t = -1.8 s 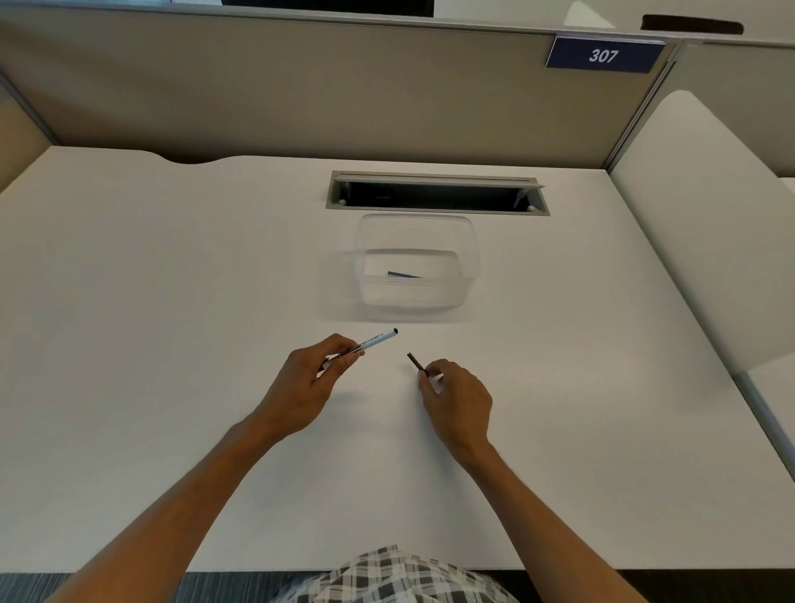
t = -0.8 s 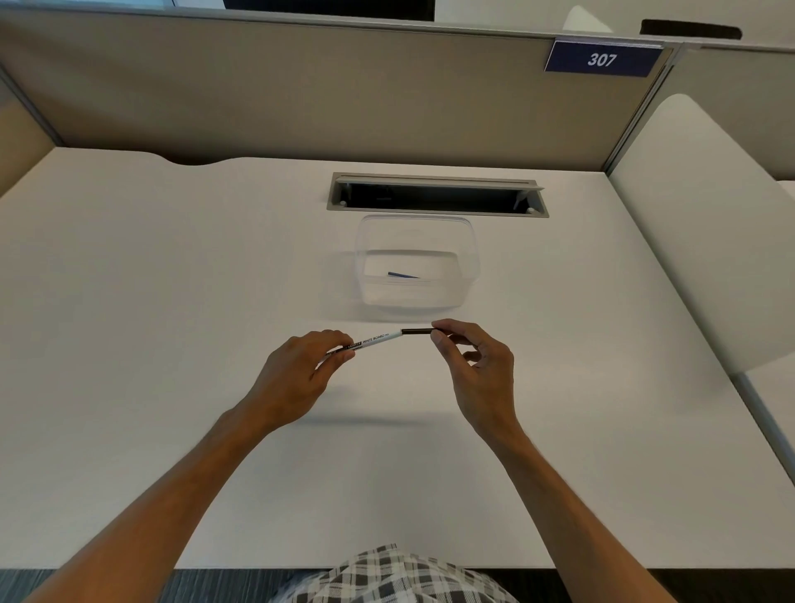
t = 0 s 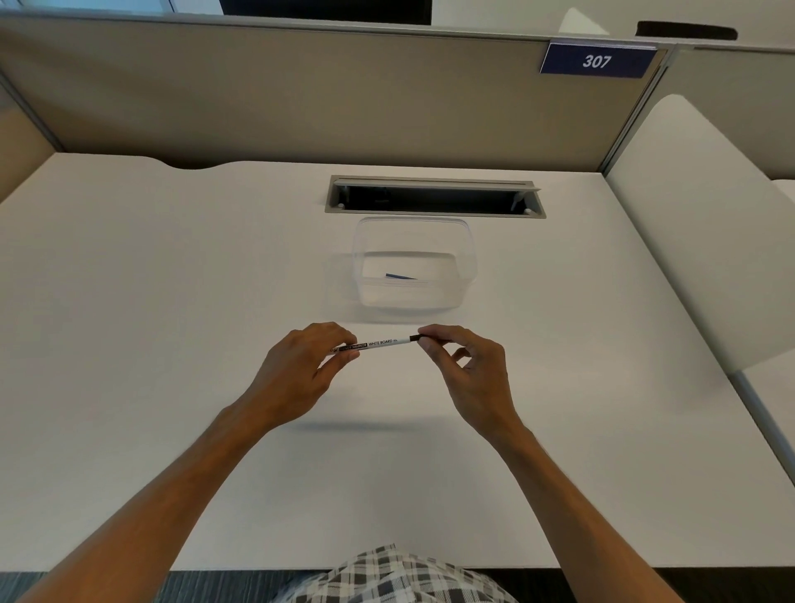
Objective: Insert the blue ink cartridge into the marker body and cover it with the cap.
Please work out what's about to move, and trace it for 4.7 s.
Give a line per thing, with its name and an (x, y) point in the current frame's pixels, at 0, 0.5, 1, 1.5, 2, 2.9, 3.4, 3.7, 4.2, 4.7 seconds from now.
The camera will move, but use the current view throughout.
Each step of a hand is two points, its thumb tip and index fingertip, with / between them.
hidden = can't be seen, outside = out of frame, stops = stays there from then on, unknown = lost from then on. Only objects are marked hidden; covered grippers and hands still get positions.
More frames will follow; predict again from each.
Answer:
white marker with black cap: (361, 347) (367, 343) (372, 347) (370, 344) (374, 345) (374, 340) (377, 343) (376, 344) stops
dark ink cartridge: (416, 337) (419, 337) (427, 345) stops
right hand: (425, 340)/(419, 333) (428, 336)/(421, 339) (436, 326)/(427, 353) (436, 339)/(430, 347) (437, 328)/(432, 362) (441, 332)/(434, 352) (439, 324)/(433, 365) (439, 341)/(436, 342) (439, 343)/(433, 354) (435, 333)/(428, 360)

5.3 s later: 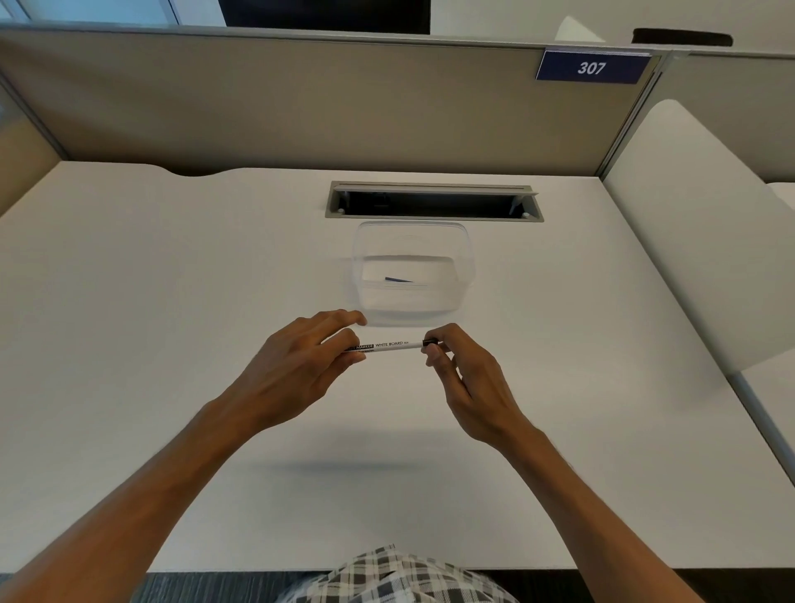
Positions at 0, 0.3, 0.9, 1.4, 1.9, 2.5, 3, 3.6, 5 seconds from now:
dark ink cartridge: (426, 343) (427, 339) hidden hidden (419, 342) hidden hidden hidden (421, 321)
right hand: (432, 344)/(428, 350) (433, 339)/(428, 346) (427, 341)/(426, 374) (424, 342)/(432, 383) (426, 342)/(421, 347) (422, 332)/(418, 360) (424, 338)/(423, 357) (421, 342)/(419, 351) (409, 328)/(405, 325)

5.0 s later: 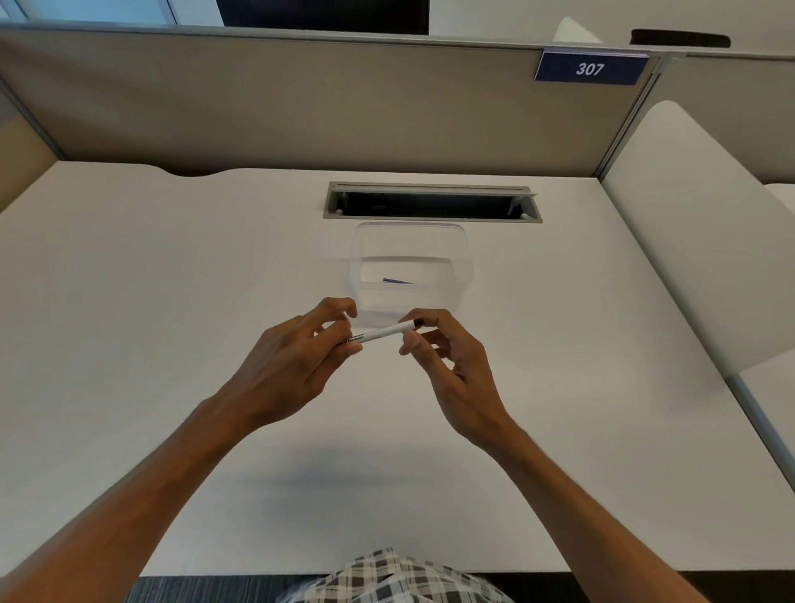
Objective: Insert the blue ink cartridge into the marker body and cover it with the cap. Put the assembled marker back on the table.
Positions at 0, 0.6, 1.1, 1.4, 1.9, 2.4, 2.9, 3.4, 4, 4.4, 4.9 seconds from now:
white marker with black cap: (366, 337) (385, 342) (409, 345) (397, 350) (392, 351) (375, 342) (368, 332) (369, 331) (403, 346) (436, 370) (434, 335)
dark ink cartridge: (419, 323) (424, 303) (436, 286) (429, 292) (429, 296) (429, 302) (428, 307) (427, 313) (441, 296) hidden hidden
left hand: (355, 344)/(342, 347) (384, 363)/(375, 360) (369, 379)/(367, 371) (382, 376)/(383, 368) (384, 375)/(379, 378) (350, 351)/(364, 355) (347, 340)/(338, 347) (350, 340)/(343, 347) (380, 376)/(373, 356) (328, 377)/(311, 357) (320, 386)/(304, 353)
right hand: (407, 331)/(402, 328) (417, 312)/(399, 309) (432, 298)/(416, 292) (427, 304)/(409, 298) (428, 306)/(406, 304) (437, 304)/(422, 324) (433, 311)/(440, 345) (427, 300)/(417, 324) (429, 294)/(411, 289) (454, 293)/(439, 322) (429, 342)/(439, 348)

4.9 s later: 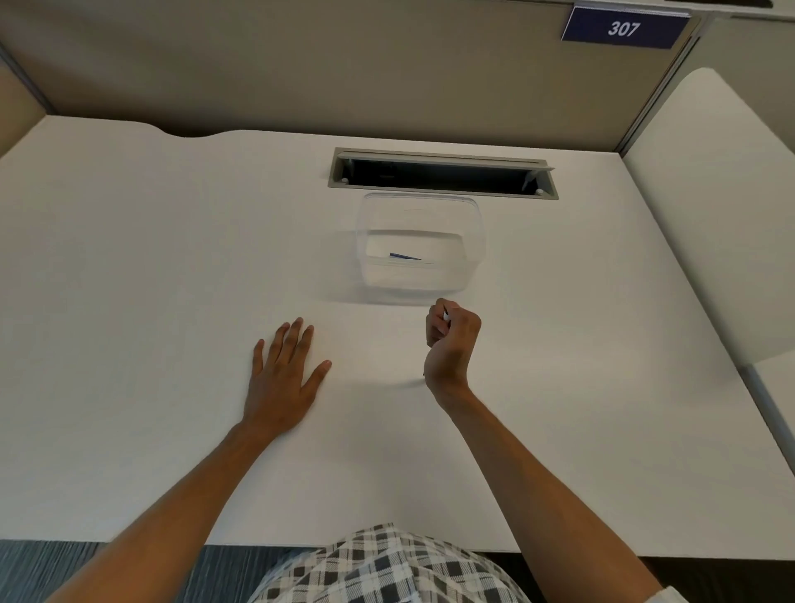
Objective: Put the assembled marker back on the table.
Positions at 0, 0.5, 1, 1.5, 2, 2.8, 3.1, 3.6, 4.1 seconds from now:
white marker with black cap: (445, 316) hidden hidden hidden (426, 336) (425, 357) (421, 361) (415, 365) (413, 367)
dark ink cartridge: hidden hidden hidden hidden (471, 305) hidden hidden (414, 415) (411, 416)
right hand: (440, 322)/(450, 329) (427, 338)/(435, 352) (432, 325)/(437, 346) (437, 322)/(443, 346) (458, 307)/(435, 320) (432, 369)/(435, 367) (426, 371)/(430, 381) (410, 374)/(425, 390) (408, 372)/(420, 387)

